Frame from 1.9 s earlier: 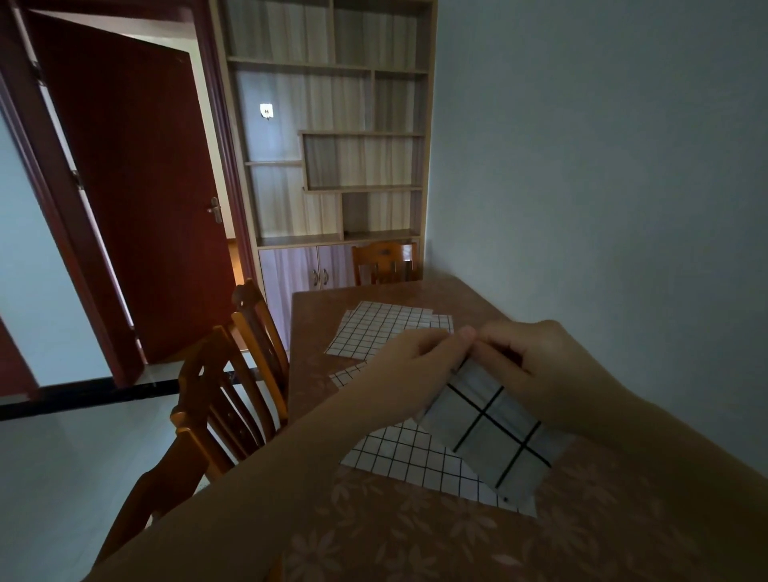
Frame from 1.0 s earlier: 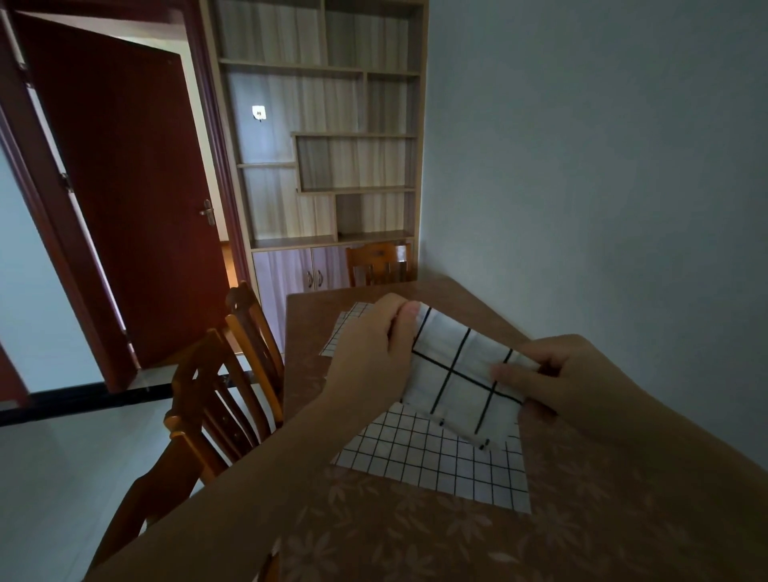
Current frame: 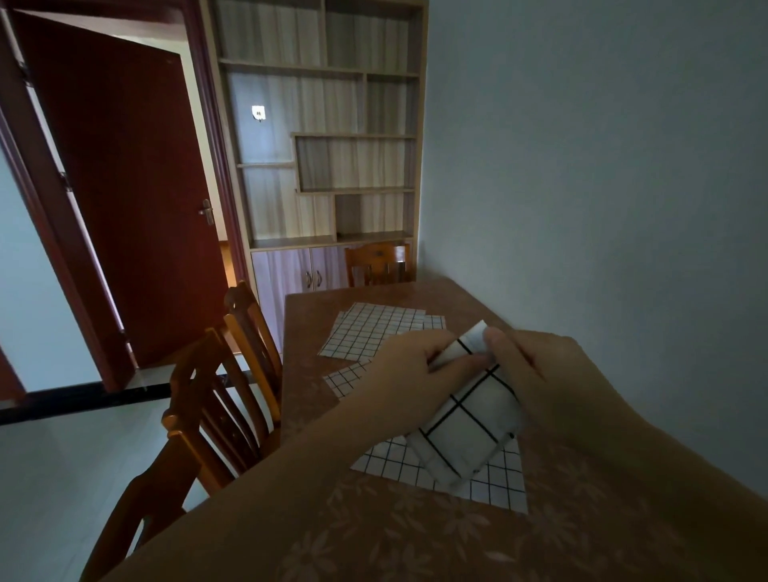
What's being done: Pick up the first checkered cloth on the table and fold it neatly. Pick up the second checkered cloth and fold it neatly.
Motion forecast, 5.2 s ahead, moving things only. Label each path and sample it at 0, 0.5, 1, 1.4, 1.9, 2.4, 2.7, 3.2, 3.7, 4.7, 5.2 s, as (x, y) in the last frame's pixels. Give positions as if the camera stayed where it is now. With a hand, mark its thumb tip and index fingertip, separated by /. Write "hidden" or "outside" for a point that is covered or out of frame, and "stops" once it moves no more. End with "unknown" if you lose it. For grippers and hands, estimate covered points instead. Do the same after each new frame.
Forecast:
white checkered cloth: (466, 408) (465, 362) (469, 380) (545, 476) outside (604, 581) outside outside stops
white checkered cloth: (414, 462) (414, 462) (414, 462) (414, 462) (414, 462) (414, 462) (414, 462) (414, 462) (355, 378) (422, 386) (418, 402)
left hand: (485, 354)/(460, 372) (441, 337)/(435, 376) (443, 412)/(447, 425) (531, 511)/(533, 522) outside outside outside (419, 434)/(412, 423) (378, 421)/(370, 392) (403, 437)/(393, 422) (401, 426)/(400, 432)
right hand: (485, 330)/(480, 370) (466, 369)/(456, 383) (477, 409)/(477, 418) (578, 501)/(569, 494) outside outside (652, 579)/outside (534, 457)/(538, 463) (459, 435)/(482, 414) (464, 453)/(473, 443) (463, 480)/(465, 477)

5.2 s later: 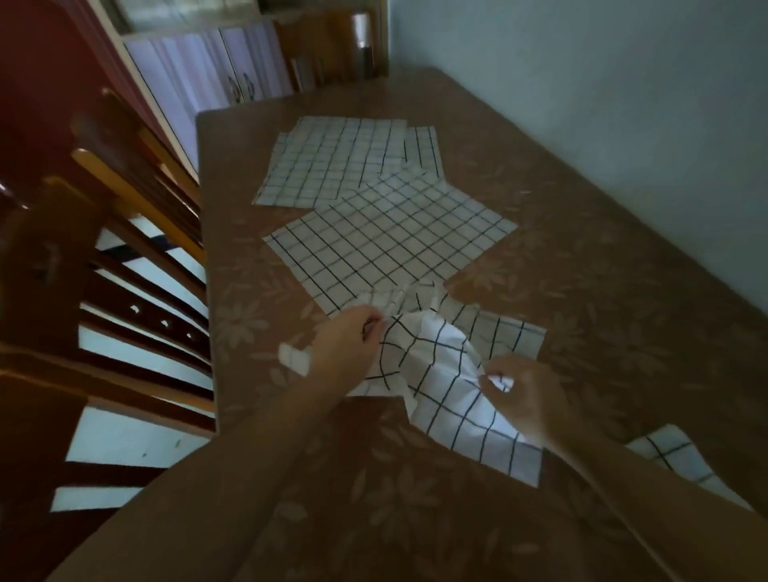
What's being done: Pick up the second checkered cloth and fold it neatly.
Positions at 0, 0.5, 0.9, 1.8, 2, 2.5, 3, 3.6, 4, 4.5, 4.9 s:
white checkered cloth: (432, 366) (404, 338) (547, 437) (626, 435) (601, 446) (548, 507) outside outside outside outside outside
left hand: (385, 317)/(383, 323) (305, 369)/(336, 359) outside/(125, 461) unknown
right hand: (479, 379)/(481, 374) (503, 450)/(468, 363) unknown

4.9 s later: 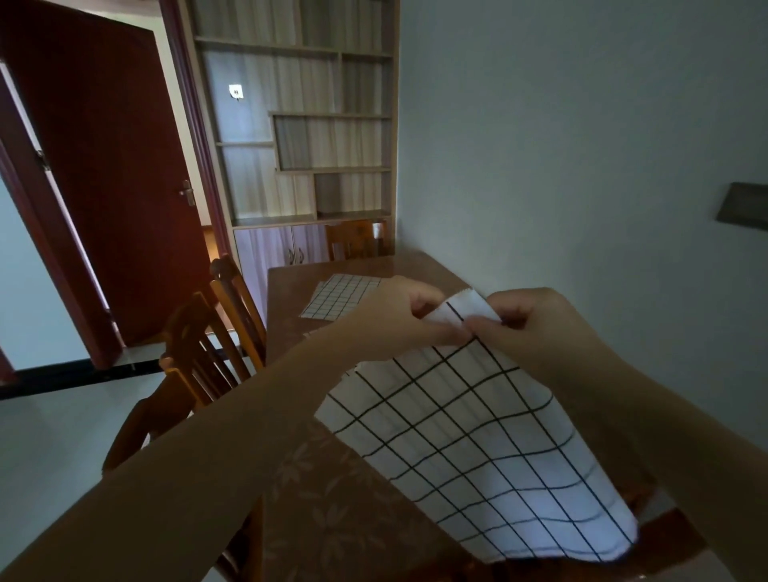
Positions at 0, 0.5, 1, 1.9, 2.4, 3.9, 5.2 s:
white checkered cloth: (474, 438) (451, 392) (446, 377) (432, 368) (436, 384) (453, 415) (460, 379)
left hand: (469, 332)/(453, 327) (393, 296)/(397, 285) (396, 277)/(397, 271) (376, 271)/(377, 271) (378, 325)/(382, 331) (455, 370)/(446, 353) (406, 297)/(418, 297)
right hand: (462, 321)/(467, 333) (528, 288)/(521, 292) (537, 288)/(517, 292) (507, 351)/(499, 350) (507, 357)/(498, 358) (473, 340)/(472, 344) (511, 330)/(513, 315)

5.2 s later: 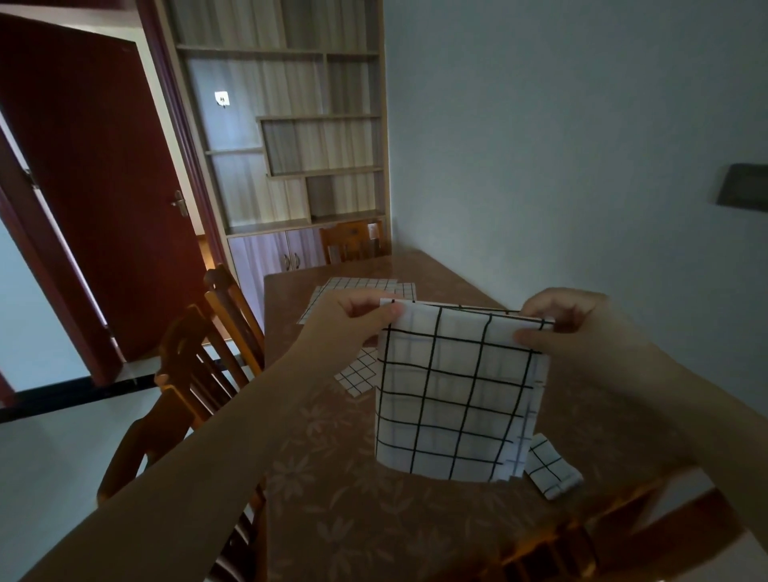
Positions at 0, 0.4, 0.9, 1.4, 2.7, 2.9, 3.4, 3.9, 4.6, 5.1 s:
white checkered cloth: (458, 390) (450, 394) (454, 386) (448, 402) (448, 368) (435, 377) (460, 365) (473, 400) (435, 431) (426, 399)
left hand: (397, 305)/(410, 305) (388, 305)/(396, 305) (391, 308)/(394, 306) (389, 304)/(399, 308) (385, 333)/(379, 342) (377, 339)/(364, 364) (384, 348)/(395, 340) (387, 347)/(398, 340) (436, 393)/(438, 388) (399, 328)/(406, 318)
right hand: (510, 334)/(511, 319) (527, 320)/(516, 310) (533, 311)/(521, 305) (529, 319)/(512, 310) (573, 246)/(491, 306) (467, 363)/(474, 377) (498, 363)/(510, 358) (531, 365)/(516, 372) (455, 370)/(433, 350) (462, 338)/(455, 340)

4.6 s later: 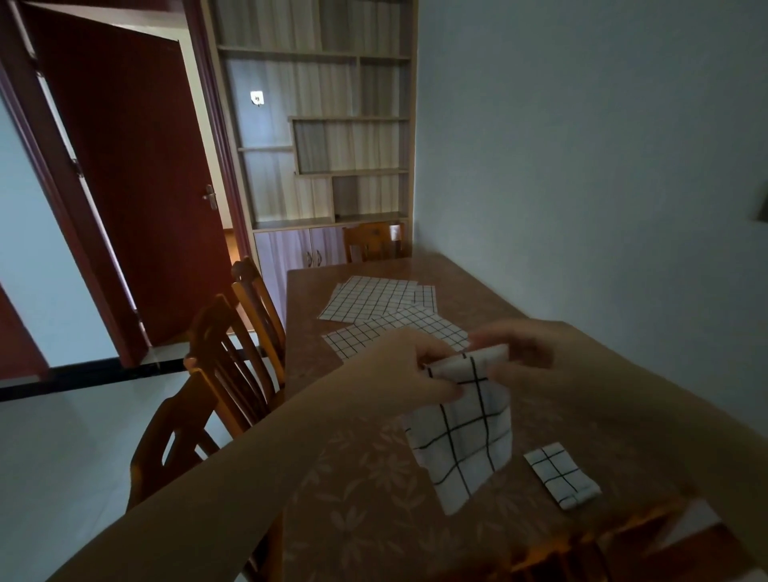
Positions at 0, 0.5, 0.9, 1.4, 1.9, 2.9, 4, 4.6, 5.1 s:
white checkered cloth: (462, 422) (454, 391) (473, 411) (461, 442) (455, 390) (483, 355) (496, 352) (498, 347) (520, 428)
left hand: (463, 387)/(466, 382) (431, 321)/(439, 312) (433, 324)/(449, 319) (484, 350)/(476, 343) (475, 290)/(468, 307) (449, 344)/(458, 350) (441, 339)/(472, 362) (460, 338)/(471, 332) (480, 384)/(493, 388)
right hand: (484, 366)/(464, 344) (492, 335)/(486, 336) (511, 330)/(505, 335) (482, 357)/(482, 366) (483, 359)/(488, 373) (521, 339)/(499, 344) (565, 326)/(531, 345) (519, 352)/(502, 356) (507, 349)/(501, 377)

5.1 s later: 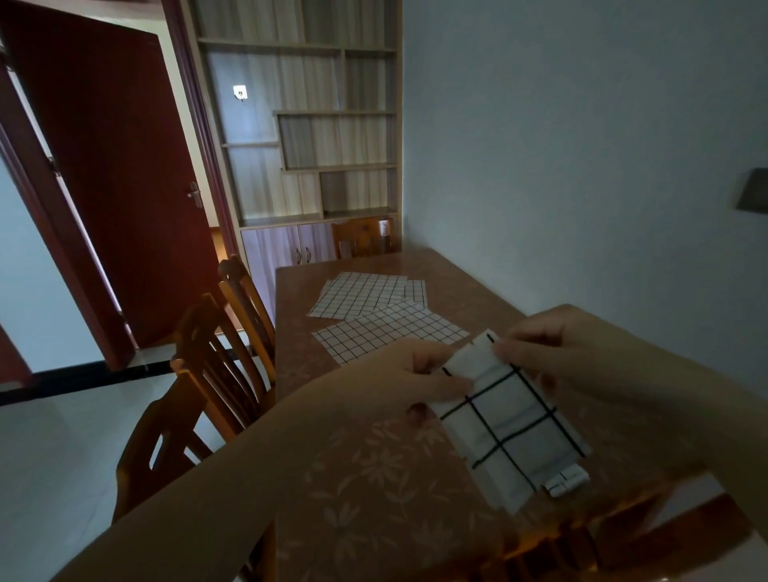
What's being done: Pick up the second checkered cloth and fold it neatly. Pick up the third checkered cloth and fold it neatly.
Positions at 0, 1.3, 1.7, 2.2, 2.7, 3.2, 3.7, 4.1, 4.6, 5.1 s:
white checkered cloth: (506, 420) (445, 362) (377, 391) (305, 398) (306, 414) (324, 460) (306, 465) stops
left hand: (467, 378)/(480, 381) (423, 341)/(440, 350) (359, 384)/(368, 385) (284, 360)/(296, 368) (287, 427)/(293, 422) (309, 480)/(310, 468) (291, 488)/(284, 471) (288, 491)/(281, 479) (269, 424)/(269, 418) (166, 347)/(181, 331)
right hand: (493, 341)/(487, 370) (447, 362)/(447, 369) (395, 345)/(390, 367) (309, 364)/(306, 380) (314, 440)/(312, 440) (347, 474)/(340, 473) (328, 477)/(327, 466) (323, 476)/(322, 470) (320, 439)/(326, 435) (233, 349)/(259, 346)

